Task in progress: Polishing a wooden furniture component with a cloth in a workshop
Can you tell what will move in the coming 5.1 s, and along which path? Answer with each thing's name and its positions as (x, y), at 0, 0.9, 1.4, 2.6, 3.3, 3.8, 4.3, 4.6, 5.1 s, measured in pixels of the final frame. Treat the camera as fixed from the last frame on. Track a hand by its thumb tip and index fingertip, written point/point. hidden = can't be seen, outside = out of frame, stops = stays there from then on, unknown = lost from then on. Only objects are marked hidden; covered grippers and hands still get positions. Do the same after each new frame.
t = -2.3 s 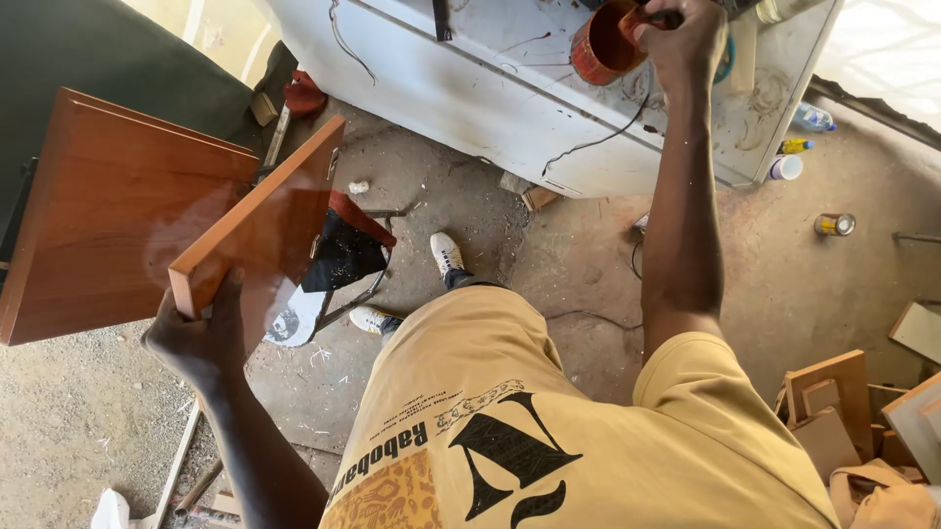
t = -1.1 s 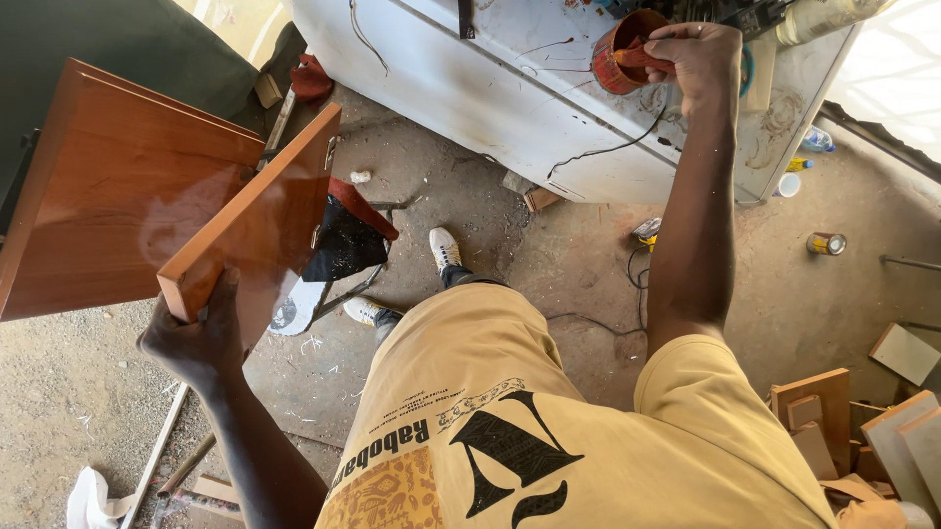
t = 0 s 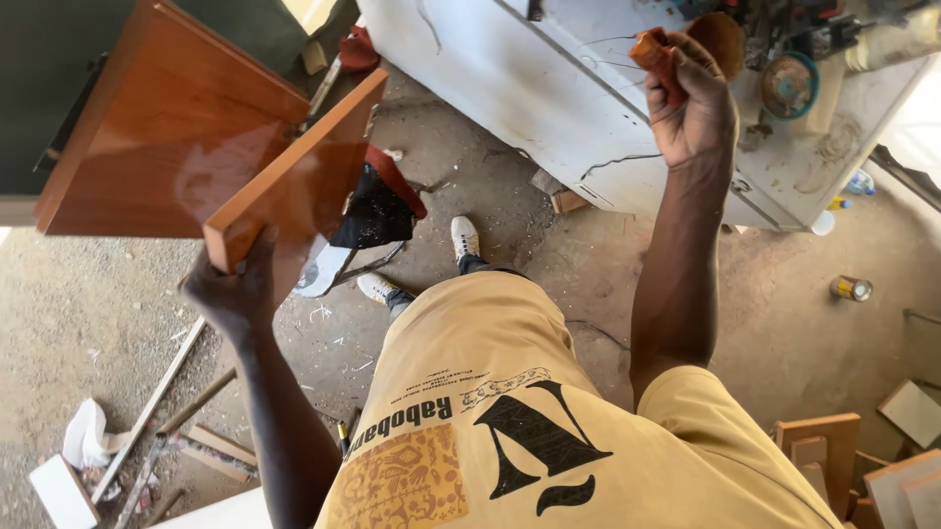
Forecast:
small glossy brown wooden panel: (298, 191) (254, 233) (244, 238) (256, 240) (265, 244) (259, 247) (262, 242) stops
orange-stained polishing cloth: (656, 59) (217, 255) (191, 257) (211, 273) (229, 268) (259, 223) (258, 221) (271, 208) (268, 194)
left hand: (273, 224)/(245, 235) (248, 264)/(227, 261) (240, 268)/(220, 265) (251, 282)/(232, 274) (254, 293)/(242, 289) (251, 300)/(240, 292) (251, 296)/(233, 292) (257, 292)/(234, 289) (249, 297)/(229, 292)
right hand: (673, 59)/(668, 39) (236, 261)/(224, 256) (214, 261)/(199, 260) (230, 276)/(216, 285) (249, 273)/(242, 271) (285, 223)/(258, 225) (275, 216)/(260, 218) (291, 205)/(268, 204) (285, 193)/(268, 193)

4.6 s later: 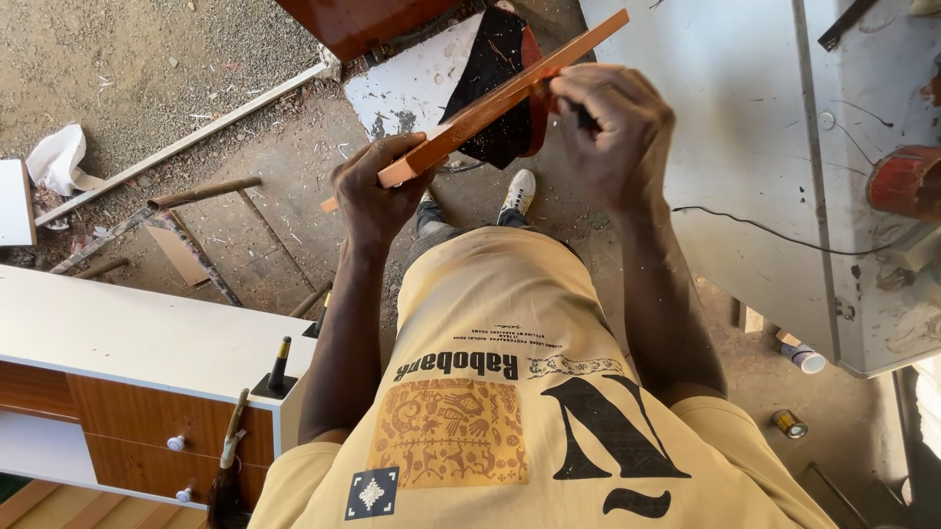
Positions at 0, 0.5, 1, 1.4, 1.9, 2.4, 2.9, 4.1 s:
orange-stained polishing cloth: (545, 88) (549, 71) (503, 106) (507, 110) (477, 152) (480, 158) (538, 119) (507, 142)
right hand: (563, 97)/(551, 84) (562, 80)/(555, 71) (511, 122)/(510, 115) (521, 125)/(507, 124) (496, 166)/(485, 177) (498, 160)/(491, 152) (553, 110)/(547, 97) (515, 120)/(513, 109)

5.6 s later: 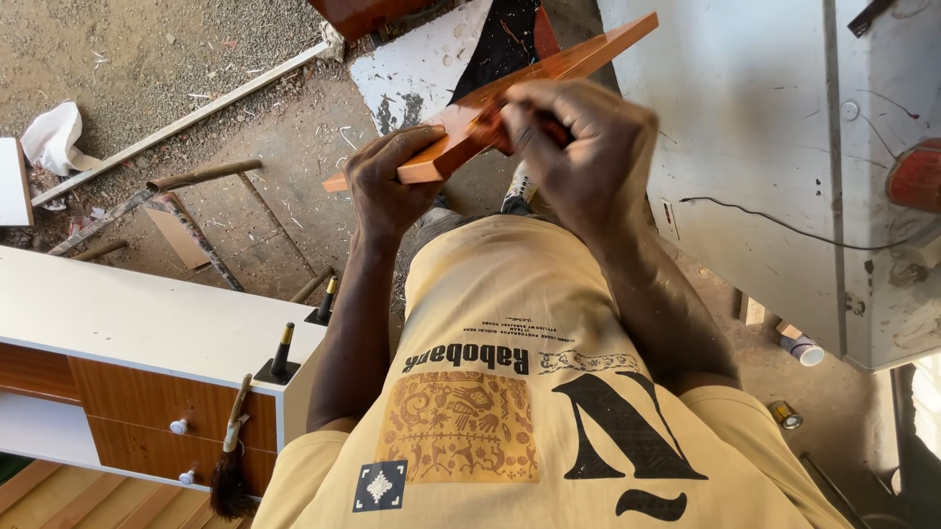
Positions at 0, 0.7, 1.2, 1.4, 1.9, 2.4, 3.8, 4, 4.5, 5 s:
small glossy brown wooden panel: (500, 100) (508, 103) (511, 101) (511, 101) (513, 96) (524, 107) (474, 98) (471, 94) (480, 95) (517, 96)
orange-stained polishing cloth: (498, 128) (578, 79) (602, 58) (591, 74) (639, 46) (694, 54) outside outside outside (761, 89)
left hand: (446, 150)/(440, 135) (452, 149)/(445, 134) (455, 146)/(441, 128) (455, 144)/(441, 126) (454, 147)/(438, 129) (455, 149)/(440, 129) (404, 149)/(343, 137) (402, 141)/(340, 134) (420, 134)/(377, 135) (448, 140)/(424, 120)
right hand: (513, 99)/(513, 93) (600, 57)/(586, 56) (618, 41)/(615, 32) (609, 57)/(605, 47) (662, 30)/(652, 24) (708, 41)/(700, 38) outside outside outside (750, 108)/(782, 103)

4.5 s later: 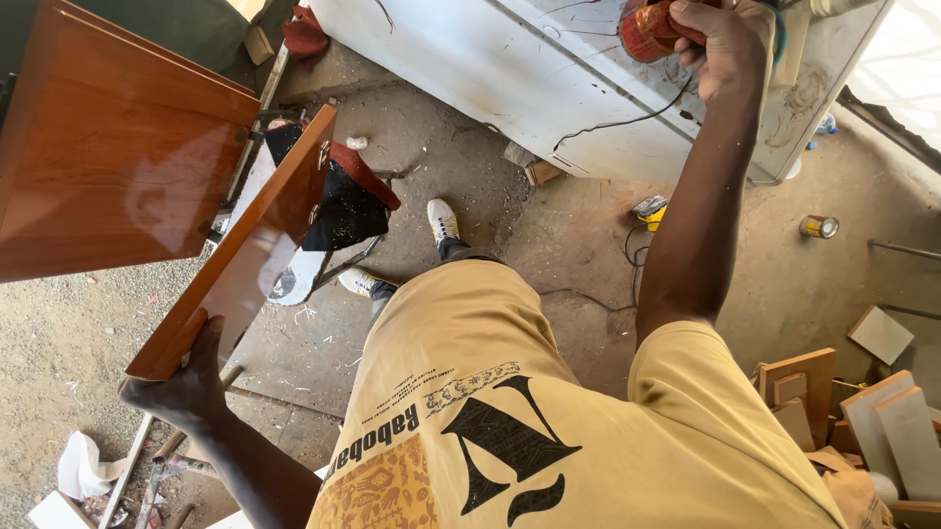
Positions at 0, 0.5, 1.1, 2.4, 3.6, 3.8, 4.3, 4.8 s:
orange-stained polishing cloth: (666, 22) (402, 105) (285, 191) (310, 148) (334, 124) (301, 165) (290, 196) (326, 129)
left hand: (216, 320)/(184, 347) (221, 319)/(189, 321) (231, 318)/(202, 318) (226, 322)/(200, 323) stops
right hand: (673, 8)/(689, 7) (411, 121)/(423, 103) (304, 198)/(301, 196) (324, 155)/(317, 162) (351, 131)/(338, 134) (318, 168)/(309, 176) (310, 197)/(306, 203) (336, 140)/(334, 138)

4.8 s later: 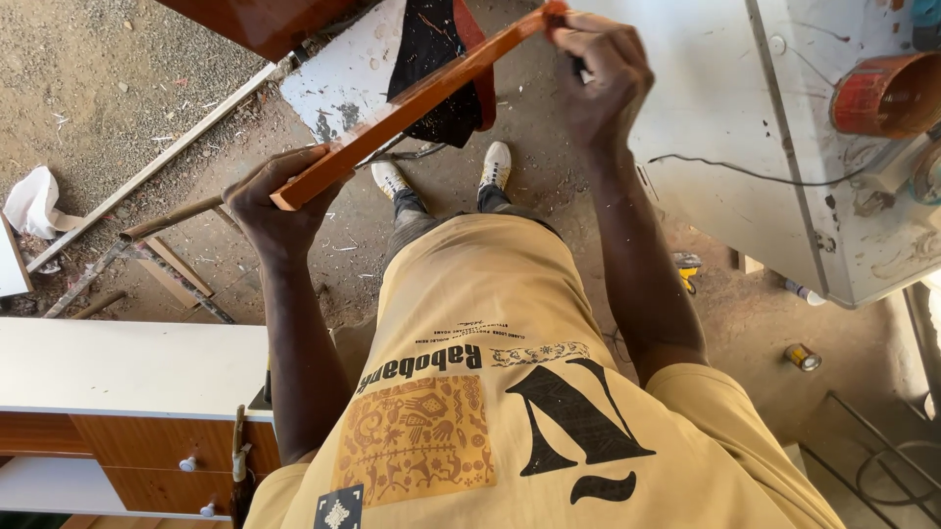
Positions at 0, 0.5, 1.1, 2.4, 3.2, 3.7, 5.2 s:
small glossy brown wooden panel: (409, 107) (406, 108) (408, 106) (411, 106) (415, 88) (404, 97) (438, 95)
orange-stained polishing cloth: (556, 19) (567, 11) (574, 16) (581, 17) (566, 15) (575, 21) (933, 113)
left hand: (348, 165)/(323, 149) (345, 167)/(319, 151) (346, 165)/(316, 145) (348, 165)/(320, 145) (350, 156)/(316, 135) (338, 156)/(313, 139) (378, 140)/(348, 133)
right hand: (554, 37)/(558, 34) (576, 19)/(574, 16) (584, 32)/(578, 25) outside (572, 25)/(577, 13) (578, 26)/(586, 16) outside

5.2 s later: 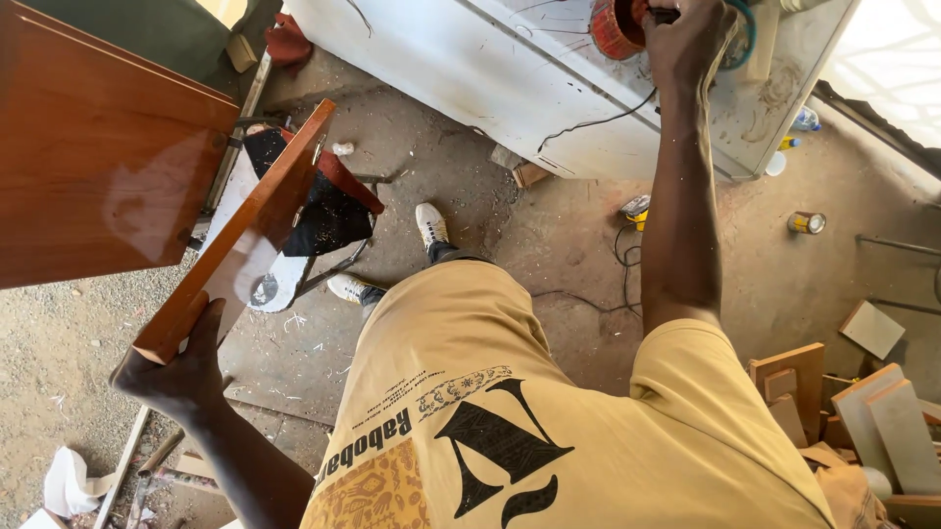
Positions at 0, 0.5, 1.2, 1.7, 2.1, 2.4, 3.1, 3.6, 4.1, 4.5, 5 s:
small glossy brown wooden panel: (247, 235) (243, 240) (241, 239) (226, 235) (213, 254) (207, 261) (200, 264) (195, 266) (193, 267) (205, 265) (205, 264)
orange-stained polishing cloth: (643, 13) (647, 6) (617, 36) (443, 84) (193, 305) (143, 346) (167, 287) (170, 289) (136, 324) (207, 240) (200, 234)
left hand: (214, 298)/(186, 308) (211, 303)/(184, 316) (208, 298)/(183, 321) (214, 303)/(175, 313) (208, 306)/(174, 309) (204, 312)/(179, 309) (199, 316)/(173, 312) (194, 313)/(169, 314) (199, 319)/(171, 318) stops
right hand: (650, 9)/(662, 0) (650, 7)/outside (635, 39)/(644, 25) (456, 92)/(459, 74) (221, 313)/(219, 295) (177, 345)/(160, 347) (195, 292)/(182, 293) (201, 295)/(189, 296) (169, 330)/(148, 337) (221, 246)/(213, 244) (219, 242)/(212, 241)

